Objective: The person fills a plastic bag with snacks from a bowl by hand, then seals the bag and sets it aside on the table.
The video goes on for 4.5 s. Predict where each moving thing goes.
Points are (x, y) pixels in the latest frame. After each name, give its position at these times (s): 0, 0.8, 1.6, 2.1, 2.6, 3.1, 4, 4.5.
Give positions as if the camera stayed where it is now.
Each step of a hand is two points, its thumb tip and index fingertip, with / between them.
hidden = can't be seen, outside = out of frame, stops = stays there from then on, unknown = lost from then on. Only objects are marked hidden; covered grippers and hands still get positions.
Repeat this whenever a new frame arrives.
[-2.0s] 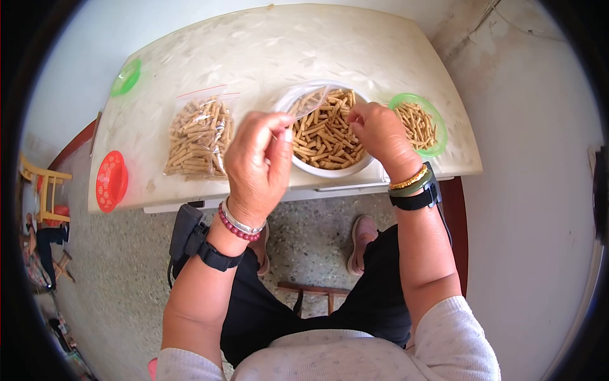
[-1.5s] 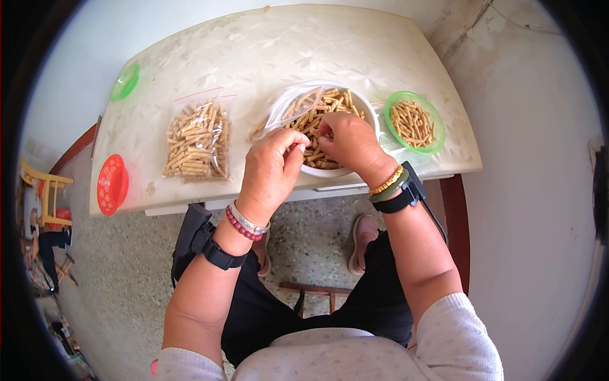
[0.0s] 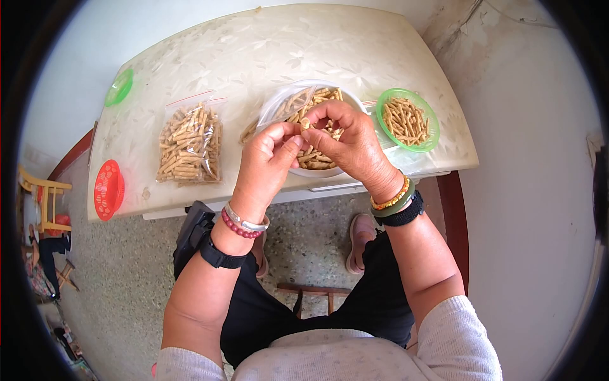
clear zip bag with a few snack sticks: (274, 112) (283, 111) (268, 116) (272, 112) (273, 112) (286, 110) (289, 115) (289, 115)
tan snack stick: (305, 125) (308, 106) hidden hidden hidden hidden hidden hidden
tan snack stick: hidden hidden hidden hidden hidden (354, 101) (359, 108) (343, 131)
left hand: (300, 137)/(305, 134) (280, 103)/(265, 92) (263, 99)/(261, 99) (263, 98)/(262, 103) (265, 98)/(264, 103) (277, 108)/(276, 105) (345, 165)/(347, 160) (326, 135)/(330, 134)
right hand: (306, 134)/(308, 124) (311, 117)/(320, 111) (282, 117)/(284, 103) (356, 103)/(355, 101) (350, 115)/(351, 114) (354, 107)/(350, 106) (355, 110)/(351, 106) (344, 136)/(337, 130)

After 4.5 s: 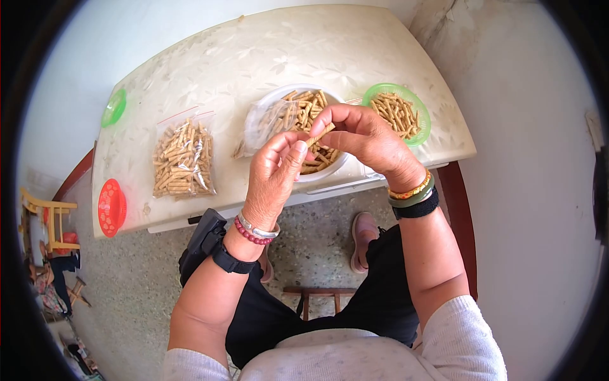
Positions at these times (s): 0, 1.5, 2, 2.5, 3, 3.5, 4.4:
clear zip bag with a few snack sticks: (265, 124) (265, 124) (265, 124) (265, 124) (265, 124) (279, 120) (227, 122)
tan snack stick: (320, 134) (317, 138) (309, 143) (311, 137) (324, 115) (302, 115) hidden
left hand: (303, 140)/(310, 138) (307, 151)/(309, 149) (290, 142)/(296, 141) (301, 147)/(304, 145) (296, 149)/(297, 140) (270, 126)/(264, 115) (201, 94)/(203, 92)
right hand: (321, 139)/(313, 134) (308, 148)/(317, 138) (308, 153)/(309, 136) (314, 144)/(318, 133) (322, 122)/(327, 115) (304, 120)/(304, 115) (250, 124)/(239, 112)

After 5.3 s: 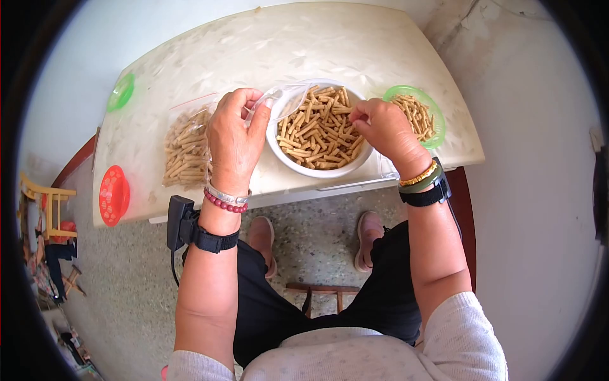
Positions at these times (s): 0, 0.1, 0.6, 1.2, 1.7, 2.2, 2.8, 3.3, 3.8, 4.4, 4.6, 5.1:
clear zip bag with a few snack sticks: (276, 107) (276, 107) (279, 105) (272, 108) (272, 108) (272, 108) (272, 108) (267, 112) (249, 115) (258, 112) (257, 112) (276, 111)
tan snack stick: hidden hidden hidden (336, 116) (334, 123) (319, 118) (342, 95) (280, 94) hidden hidden hidden hidden
left hand: (265, 103)/(258, 98) (264, 102)/(257, 94) (265, 104)/(260, 92) (322, 131)/(315, 113) (318, 126)/(317, 126) (297, 120)/(308, 131) (306, 123)/(310, 128) (262, 98)/(257, 95) (231, 84)/(230, 86) (244, 95)/(239, 92) (241, 92)/(235, 86) (244, 93)/(244, 82)
right hand: (356, 118)/(355, 116) (357, 126)/(357, 125) (346, 130)/(348, 129) (337, 123)/(341, 114) (334, 132)/(337, 120) (341, 116)/(341, 108) (332, 106)/(334, 108) (280, 104)/(286, 96) (272, 103)/(269, 96) (322, 122)/(320, 122) (327, 125)/(326, 123) (320, 125)/(310, 113)

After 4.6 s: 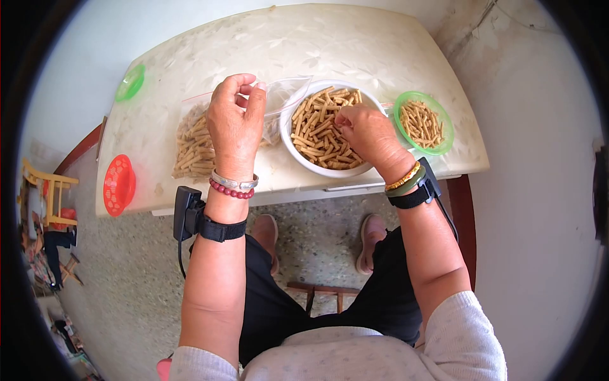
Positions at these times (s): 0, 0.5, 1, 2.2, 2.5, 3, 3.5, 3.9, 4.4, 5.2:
clear zip bag with a few snack sticks: (276, 109) (297, 110) stops
tan snack stick: hidden hidden hidden hidden (358, 143) (353, 122) (355, 131) (343, 122) (348, 133) (338, 116)
left hand: (260, 88)/(254, 82) (266, 89)/(267, 77) (270, 93)/(273, 81) (289, 116)/(298, 103) (316, 137)/(329, 125) (333, 137)/(341, 120) (345, 137)/(345, 129) (341, 130)/(344, 130) (334, 130)/(332, 120) (320, 121)/(332, 130)
right hand: (342, 126)/(340, 124) (334, 126)/(325, 113) (319, 129)/(302, 111) (367, 148)/(360, 142) (369, 143)/(367, 138) (366, 123)/(362, 126) (361, 130)/(356, 125) (350, 134)/(344, 123) (349, 136)/(353, 129) (337, 123)/(337, 120)

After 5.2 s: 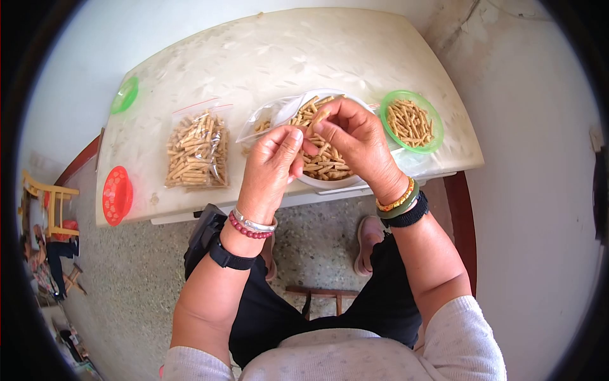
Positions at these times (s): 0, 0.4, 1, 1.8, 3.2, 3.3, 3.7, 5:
clear zip bag with a few snack sticks: (263, 120) (263, 120) (255, 124) (277, 119) (265, 121) (265, 121) (265, 121) (252, 127)
tan snack stick: (315, 121) (283, 108) hidden hidden hidden hidden hidden hidden
tan snack stick: hidden hidden hidden hidden (320, 134) (318, 134) (319, 121) hidden
left hand: (297, 127)/(310, 136) (241, 114)/(234, 107) (237, 100)/(236, 101) (260, 106)/(255, 100) (308, 144)/(308, 136) (307, 142)/(309, 137) (302, 140)/(305, 136) (237, 101)/(236, 100)
right hand: (315, 128)/(315, 125) (285, 116)/(289, 108) (271, 112)/(273, 107) (333, 129)/(331, 128) (332, 128)/(322, 127) (329, 128)/(320, 124) (317, 128)/(316, 126) (270, 111)/(270, 108)

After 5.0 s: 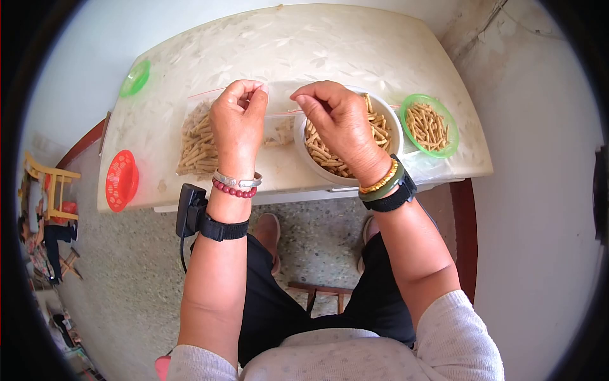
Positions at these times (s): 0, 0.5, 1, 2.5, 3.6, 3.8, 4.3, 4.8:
clear zip bag with a few snack sticks: (279, 116) (294, 113) stops
tan snack stick: hidden hidden hidden (376, 100) (423, 123) hidden hidden hidden
left hand: (264, 88)/(262, 88) (280, 97)/(275, 91) (279, 99)/(278, 86) (338, 147)/(343, 137) (335, 150)/(340, 141) (339, 150)/(344, 142) (374, 206)/(362, 208) (370, 207)/(357, 210)
right hand: (300, 102)/(299, 99) (360, 113)/(358, 110) (385, 132)/(373, 130) (375, 113)/(374, 102) (424, 128)/(427, 123) (433, 115)/(435, 110) (382, 120)/(382, 113) (345, 121)/(342, 105)

